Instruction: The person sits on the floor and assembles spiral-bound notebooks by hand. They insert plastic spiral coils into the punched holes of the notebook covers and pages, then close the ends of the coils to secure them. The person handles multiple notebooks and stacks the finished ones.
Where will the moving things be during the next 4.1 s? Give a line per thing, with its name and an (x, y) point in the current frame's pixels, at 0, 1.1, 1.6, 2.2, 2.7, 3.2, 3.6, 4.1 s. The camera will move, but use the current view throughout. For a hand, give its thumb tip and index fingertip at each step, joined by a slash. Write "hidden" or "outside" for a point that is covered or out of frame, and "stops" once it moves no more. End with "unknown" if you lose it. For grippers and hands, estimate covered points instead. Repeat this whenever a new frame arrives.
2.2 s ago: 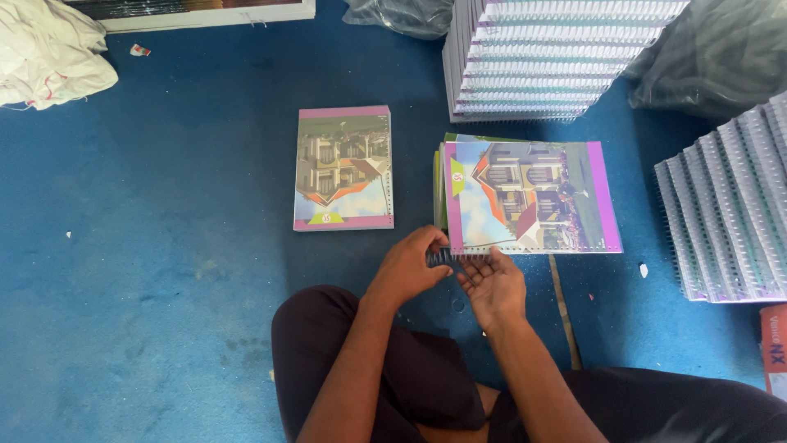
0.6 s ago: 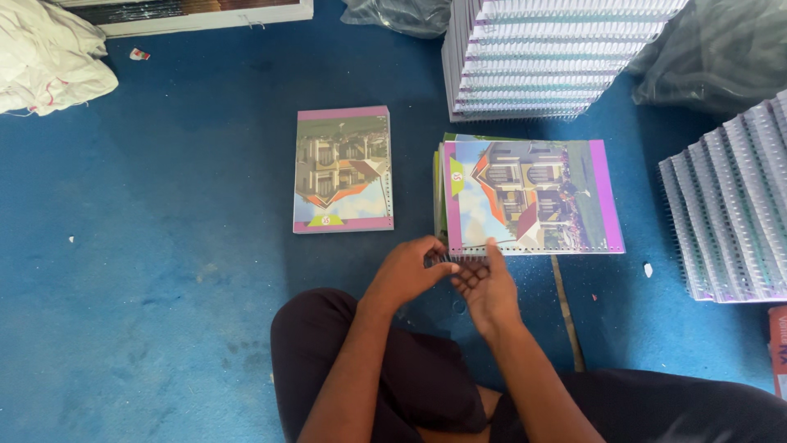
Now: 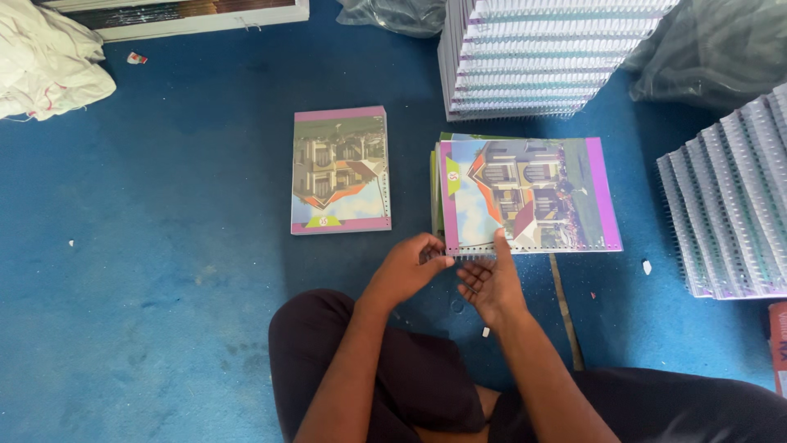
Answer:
left hand: (450, 260)/(441, 252) (443, 275)/(434, 250) (451, 271)/(435, 255) (449, 260)/(436, 259) (448, 267)/(439, 254) stops
right hand: (504, 233)/(470, 258) (475, 240)/(463, 256) (485, 244)/(466, 252) (496, 243)/(474, 242) (483, 242)/(468, 245) (486, 238)/(468, 251) (511, 239)/(478, 253) (485, 252)/(483, 248)

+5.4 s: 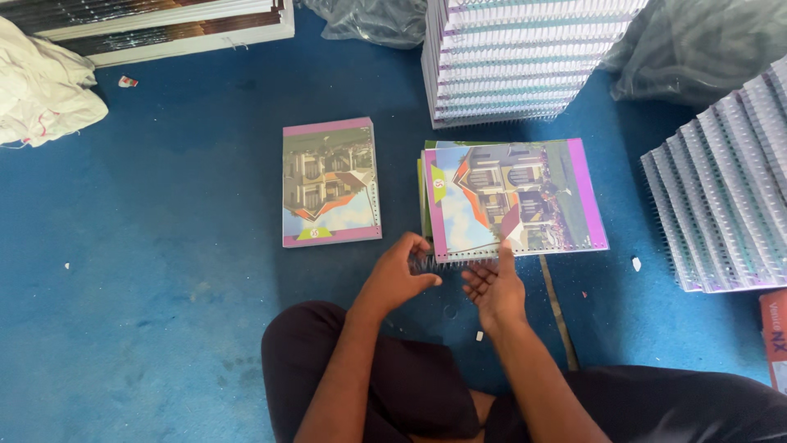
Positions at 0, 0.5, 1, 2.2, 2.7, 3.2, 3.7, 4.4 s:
left hand: (443, 278)/(426, 251) (442, 264)/(427, 264) (442, 267)/(428, 273) (448, 272)/(434, 249) (437, 271)/(426, 241) (442, 256)/(428, 238) (444, 250)/(433, 235) (434, 264)/(424, 229)
right hand: (510, 244)/(479, 259) (480, 254)/(479, 249) (476, 259)/(474, 253) (512, 255)/(487, 254) (512, 251)/(486, 252) (512, 240)/(485, 254) (511, 240)/(482, 249) (509, 239)/(484, 240)

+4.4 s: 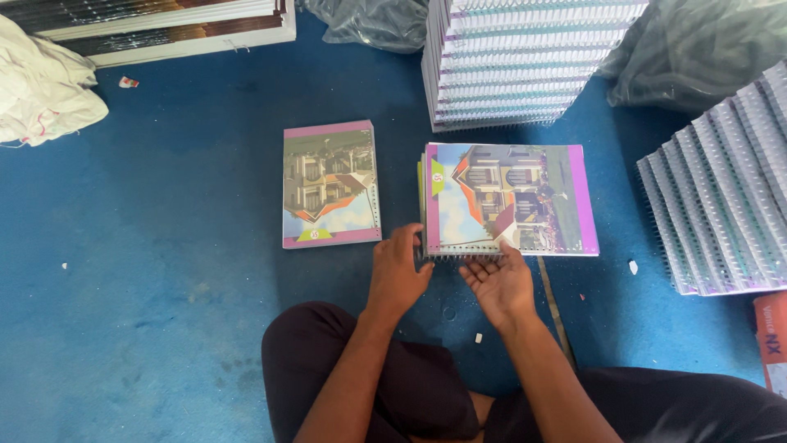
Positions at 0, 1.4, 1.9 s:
right hand: (506, 243)/(481, 243) (499, 241)/(477, 249) (488, 244)/(473, 252)

